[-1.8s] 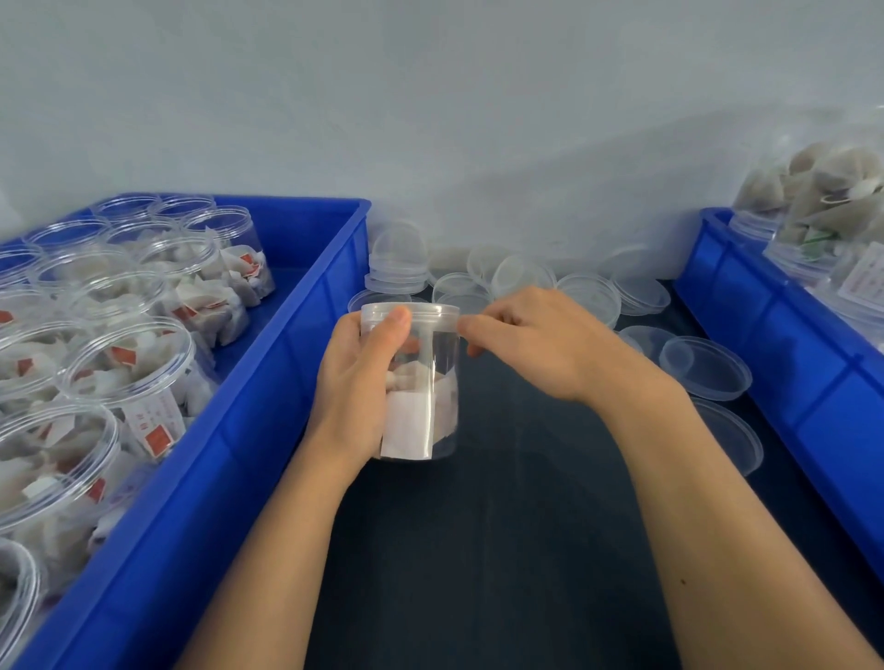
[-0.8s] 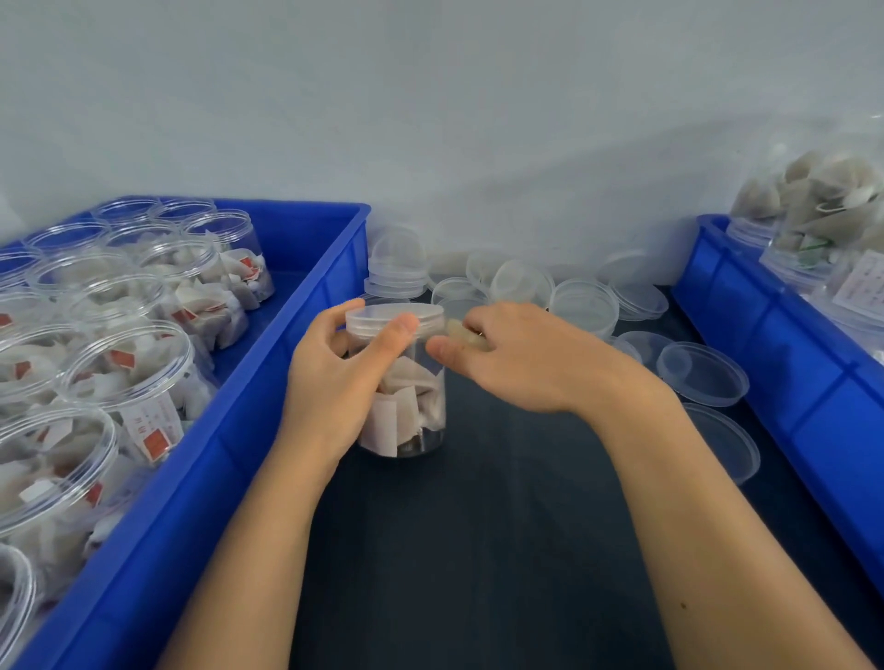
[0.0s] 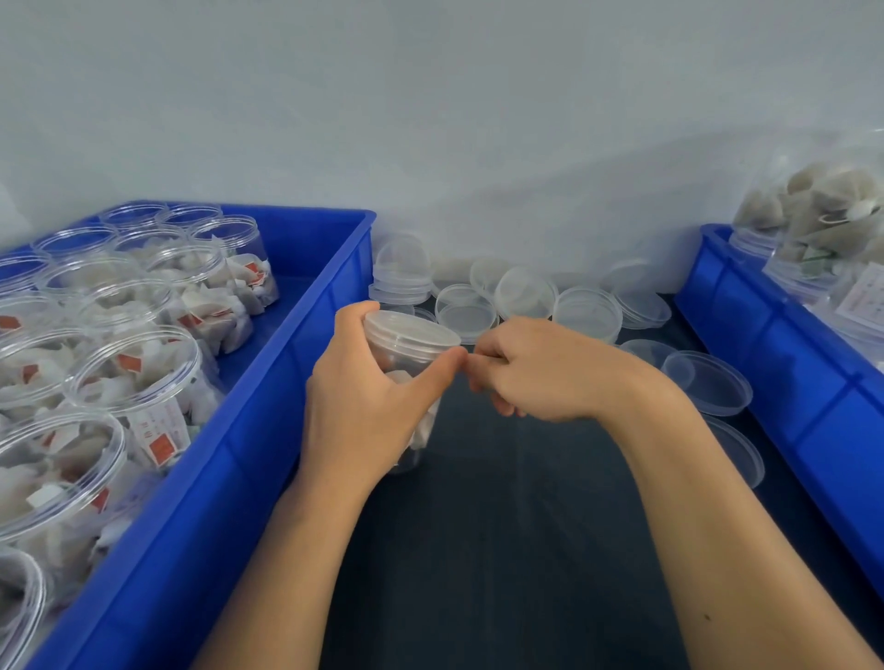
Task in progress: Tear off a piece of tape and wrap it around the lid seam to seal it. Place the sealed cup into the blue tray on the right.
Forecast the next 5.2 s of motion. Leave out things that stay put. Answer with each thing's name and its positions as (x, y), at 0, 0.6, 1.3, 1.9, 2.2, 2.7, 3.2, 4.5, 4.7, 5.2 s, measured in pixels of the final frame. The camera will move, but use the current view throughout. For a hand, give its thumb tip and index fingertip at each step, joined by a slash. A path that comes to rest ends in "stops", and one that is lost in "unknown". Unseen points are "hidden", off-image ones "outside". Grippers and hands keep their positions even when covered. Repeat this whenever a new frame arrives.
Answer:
clear lidded cup of tea bags: (407, 391) (430, 407) (469, 427) (452, 420) (480, 444) (502, 457) (495, 448) outside outside outside
roll of clear tape: (499, 360) (534, 380) (563, 395) (587, 377) (564, 408) (560, 418) (539, 419) stops
left hand: (463, 353)/(384, 304) (501, 362)/(410, 311) (493, 362)/(458, 348) (410, 324)/(490, 369) (480, 358)/(513, 393) (496, 356)/(501, 328) (465, 354)/(489, 339) (776, 334)/(691, 246) outside outside
right hand: (456, 355)/(484, 395) (498, 365)/(548, 404) (530, 376)/(568, 424) (620, 355)/(617, 401) (533, 397)/(580, 441) (512, 436)/(555, 465) (548, 394)/(522, 396) (800, 205)/(832, 147) outside outside

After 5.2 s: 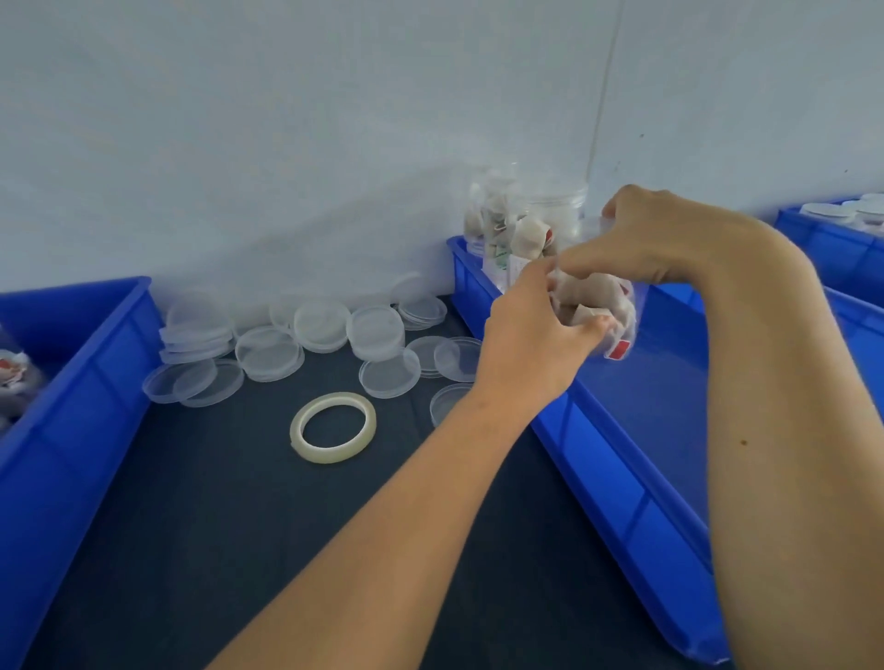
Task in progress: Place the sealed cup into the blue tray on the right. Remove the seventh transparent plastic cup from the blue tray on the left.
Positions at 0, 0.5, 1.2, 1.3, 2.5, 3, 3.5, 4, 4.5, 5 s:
clear lidded cup of tea bags: (597, 293) (593, 357) (576, 330) stops
clear plastic cup of tea bags: outside outside outside outside outside outside outside (170, 414) (179, 412) (181, 411)
left hand: (606, 316)/(568, 265) (567, 346)/(557, 345) (406, 349)/(386, 309) (349, 386)/(331, 349) unknown
right hand: (559, 273)/(607, 258) (538, 344)/(571, 324) (439, 256)/(471, 262) (361, 308)/(383, 314) outside outside (25, 236)/outside (207, 385)/(180, 399) (256, 379)/(256, 372) (266, 355)/(267, 358)

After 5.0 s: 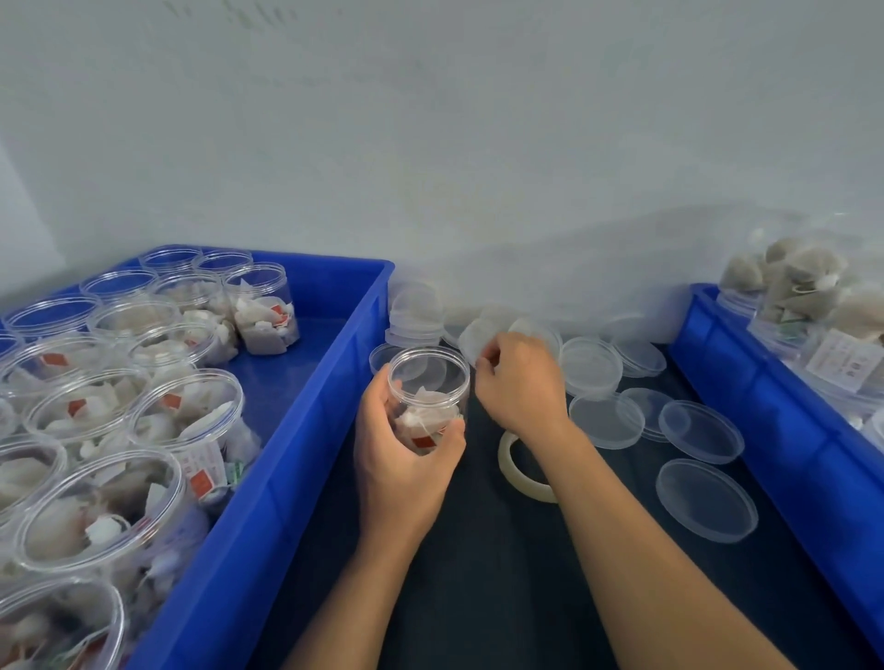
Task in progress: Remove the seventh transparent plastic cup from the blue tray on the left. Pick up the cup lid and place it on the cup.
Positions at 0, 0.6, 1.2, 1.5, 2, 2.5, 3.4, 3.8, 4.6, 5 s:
clear plastic cup of tea bags: (427, 401) (428, 402) (457, 418) (482, 426) (500, 432) (502, 434) (503, 436) (504, 440) (495, 433) (496, 431)
translucent round plastic lid: (479, 354) (474, 377) (535, 325) (496, 381) (513, 389) (515, 395) (519, 394) (527, 407) (508, 392) (509, 396)
left hand: (460, 426)/(403, 364) (461, 428)/(400, 362) (489, 437)/(427, 366) (514, 449)/(449, 369) (530, 460)/(467, 372) (524, 457)/(473, 374) (532, 460)/(479, 378) (530, 460)/(479, 373) (530, 453)/(471, 375) (536, 456)/(475, 376)
right hand: (488, 363)/(488, 367) (471, 400)/(475, 409) (588, 299)/(552, 304) (521, 335)/(517, 376) (511, 340)/(507, 352) (493, 406)/(485, 360) (493, 425)/(487, 356) (529, 454)/(475, 371) (474, 415)/(475, 351) (478, 382)/(504, 388)

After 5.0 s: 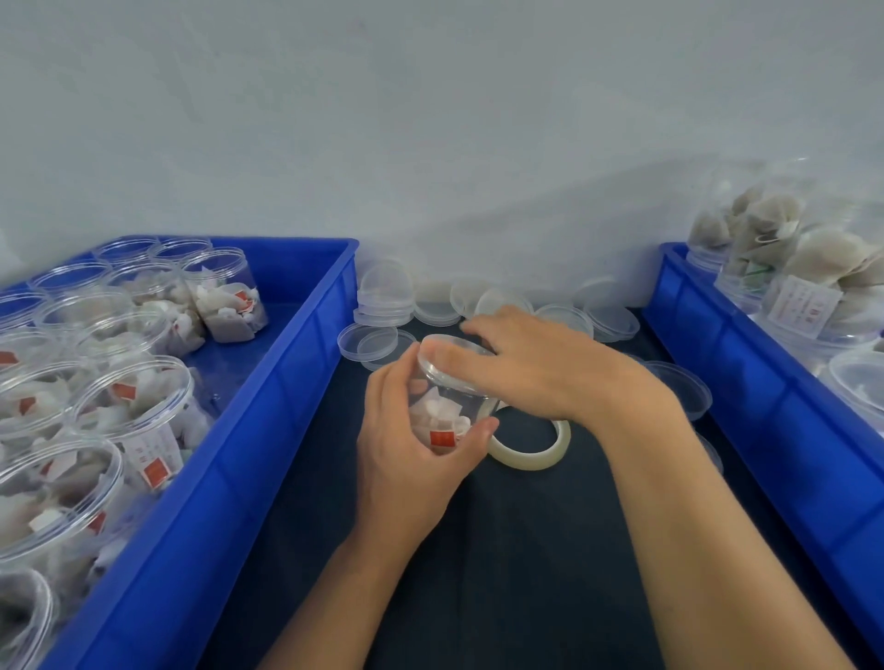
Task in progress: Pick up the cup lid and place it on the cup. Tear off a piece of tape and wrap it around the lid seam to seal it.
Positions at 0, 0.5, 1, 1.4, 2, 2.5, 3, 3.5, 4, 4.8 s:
roll of clear tape: (528, 437) (528, 437) (528, 437) (528, 437) (521, 363) (478, 353) (480, 360) (487, 363) (490, 369) (504, 374)
clear plastic cup of tea bags: (450, 399) (446, 399) (458, 400) (425, 394) (424, 387) stops
translucent round plastic lid: (460, 362) (451, 356) (465, 352) (423, 349) stops
left hand: (494, 421)/(431, 346) (487, 416)/(426, 342) (500, 418)/(455, 353) (460, 395)/(383, 350) (442, 376)/(398, 343) (447, 376)/(429, 337) (447, 380)/(435, 357) (453, 378)/(452, 371) (462, 378)/(462, 376) (476, 389)/(482, 400)
right hand: (424, 349)/(463, 357) (413, 376)/(444, 345) (425, 360)/(489, 362) (491, 377)/(514, 395) (501, 382)/(518, 388) (462, 398)/(485, 377) (464, 387)/(488, 380) (471, 390)/(499, 385) (477, 394)/(500, 386) (494, 390)/(521, 388)

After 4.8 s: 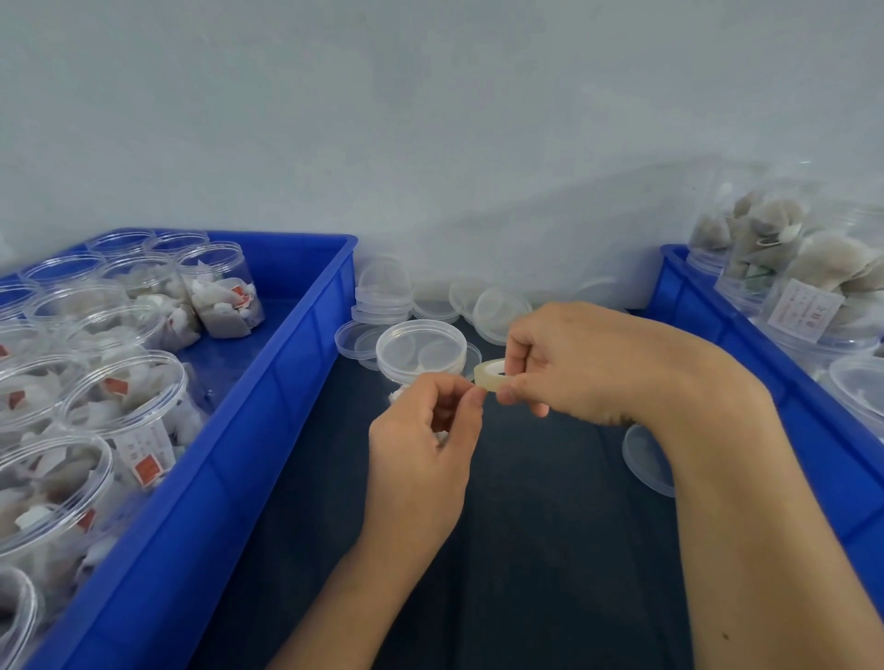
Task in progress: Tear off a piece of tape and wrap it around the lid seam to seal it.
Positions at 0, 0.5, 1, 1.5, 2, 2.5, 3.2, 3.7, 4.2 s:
roll of clear tape: (503, 374) (507, 379) (515, 383) (515, 402) (522, 406) (510, 404) (459, 373) (456, 376) (453, 378)
clear plastic cup of tea bags: (421, 387) (421, 387) (421, 387) (421, 387) (421, 385) (414, 395) (403, 414) (414, 420) (400, 420)
translucent round plastic lid: (421, 347) (421, 347) (421, 347) (421, 347) (419, 346) (411, 348) (389, 352) (398, 354) (390, 356)
left hand: (474, 389)/(480, 401) (463, 390)/(472, 398) (457, 389)/(462, 404) (431, 395)/(428, 405) (462, 392)/(404, 332) (426, 372)/(402, 336) (391, 352)/(383, 351) (387, 353)/(388, 361) (396, 363)/(366, 329)
right hand: (493, 391)/(520, 389) (481, 377)/(478, 361) (483, 370)/(482, 375) (454, 377)/(468, 384) (453, 370)/(466, 380) (441, 362)/(461, 372) (432, 325)/(466, 333) (434, 334)/(479, 370) (415, 336)/(484, 378)

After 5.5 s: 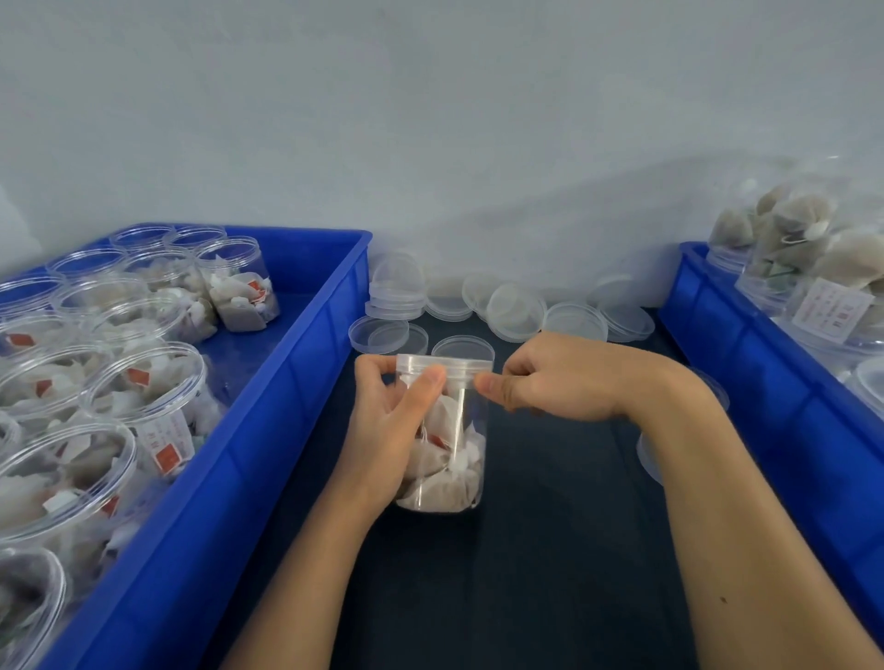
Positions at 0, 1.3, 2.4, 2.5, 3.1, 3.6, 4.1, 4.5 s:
roll of clear tape: hidden hidden (465, 364) (465, 360) (483, 378) (499, 394) hidden hidden
clear plastic cup of tea bags: (442, 434) (428, 420) (407, 407) (405, 403) (405, 411) (429, 422) (412, 414) (409, 412)
translucent round plastic lid: (445, 366) (425, 354) (407, 345) (401, 341) (400, 347) (431, 356) (416, 350) (411, 349)
left hand: (438, 374)/(415, 369) (416, 355)/(409, 346) (436, 354)/(371, 331) (422, 349)/(377, 336) (402, 347)/(391, 347) (427, 359)/(415, 347) (432, 359)/(408, 349) (432, 354)/(390, 359)
right hand: (468, 374)/(517, 412) (473, 346)/(502, 387) (447, 354)/(499, 386) (457, 354)/(495, 381) (448, 351)/(487, 380) (464, 368)/(505, 400) (458, 358)/(488, 388) (457, 360)/(506, 385)

